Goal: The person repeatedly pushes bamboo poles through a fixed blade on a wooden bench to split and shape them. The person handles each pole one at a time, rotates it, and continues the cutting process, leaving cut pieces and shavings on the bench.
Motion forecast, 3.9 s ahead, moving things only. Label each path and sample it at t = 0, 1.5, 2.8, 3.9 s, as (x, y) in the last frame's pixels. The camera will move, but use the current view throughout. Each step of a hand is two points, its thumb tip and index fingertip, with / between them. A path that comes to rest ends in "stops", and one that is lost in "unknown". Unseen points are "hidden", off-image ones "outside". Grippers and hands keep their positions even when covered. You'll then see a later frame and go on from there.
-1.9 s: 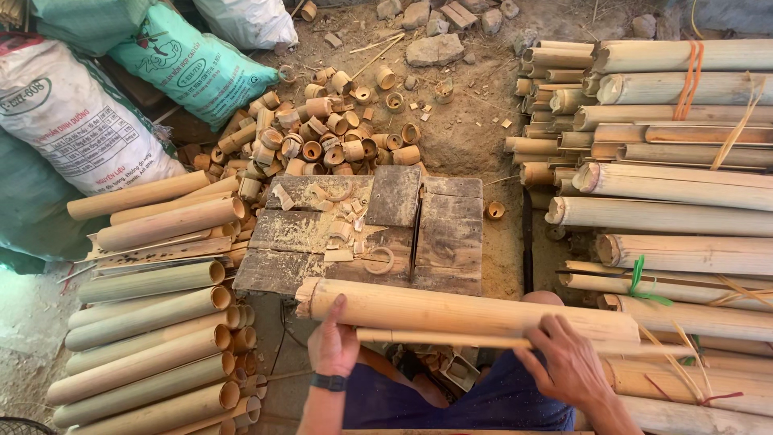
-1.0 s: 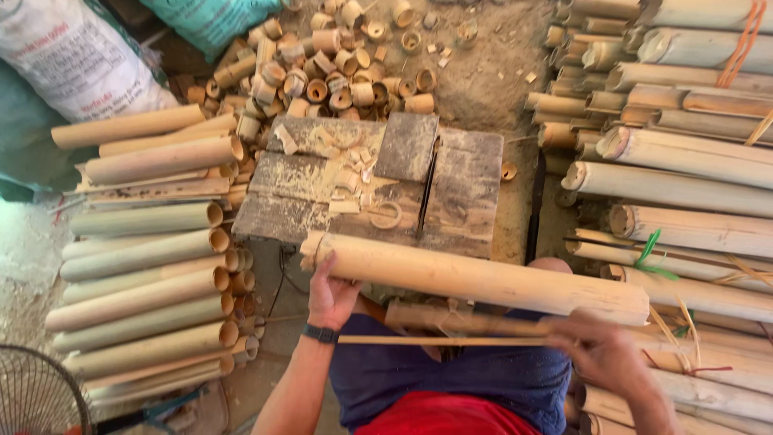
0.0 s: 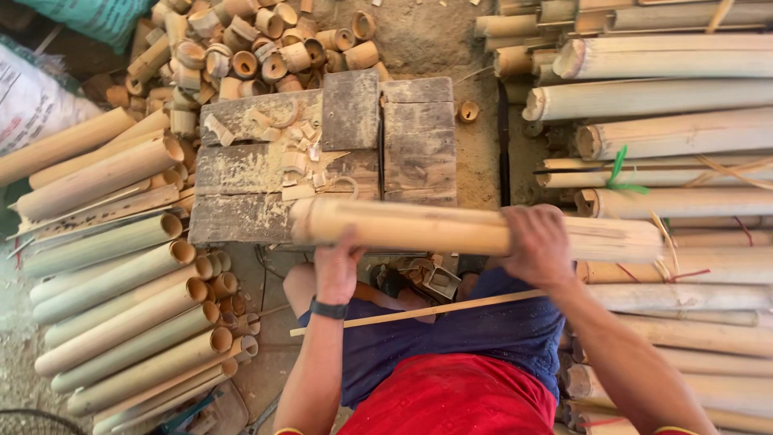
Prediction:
thick pale bamboo pole: (475, 231) (540, 178) (533, 166) (546, 190)
left hand: (349, 231)/(340, 219) (462, 197)/(452, 157) (465, 190)/(447, 147) (407, 190)/(376, 174)
right hand: (503, 248)/(509, 206) (557, 210)/(559, 158) (545, 196)/(555, 147) (551, 218)/(557, 175)

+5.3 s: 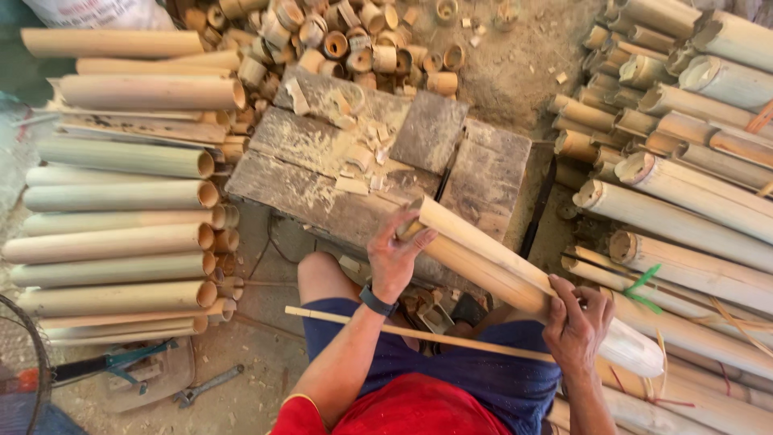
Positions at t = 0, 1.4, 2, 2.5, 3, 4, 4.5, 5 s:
thick pale bamboo pole: (535, 290) (742, 223) (547, 255) (550, 257) (532, 271) (506, 289) (502, 282) (514, 284)
left hand: (429, 234)/(417, 211) (491, 258)/(486, 232) (498, 217)/(495, 214) (496, 268)/(493, 261) (409, 229)/(405, 222) (351, 241)/(354, 224) (340, 235)/(352, 223) (345, 234)/(354, 221)
right hand: (555, 297)/(555, 280) (658, 272)/(691, 253) (556, 298)/(594, 250) (573, 298)/(595, 251) (565, 310)/(579, 260) (541, 322)/(540, 306) (530, 293)/(533, 280) (533, 295)/(533, 281)

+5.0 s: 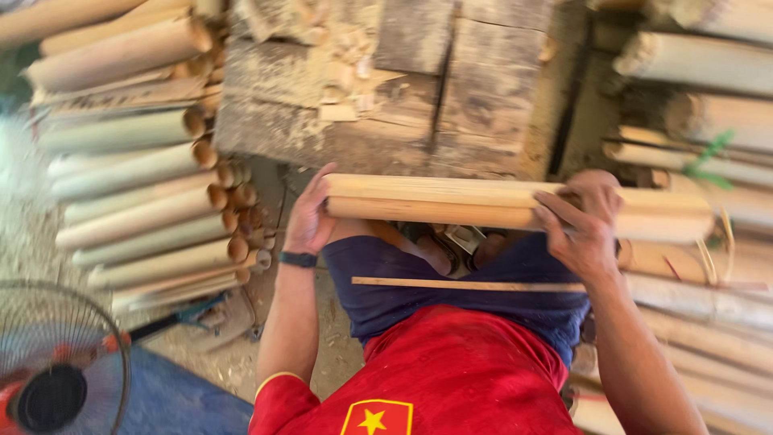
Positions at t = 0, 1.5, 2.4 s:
thick pale bamboo pole: (517, 204) (595, 175) (604, 160)
left hand: (324, 183)/(333, 165) (505, 185)/(509, 143) (511, 173)/(507, 121)
right hand: (541, 212)/(538, 197) (605, 218)/(634, 158) (644, 189)/(671, 145)

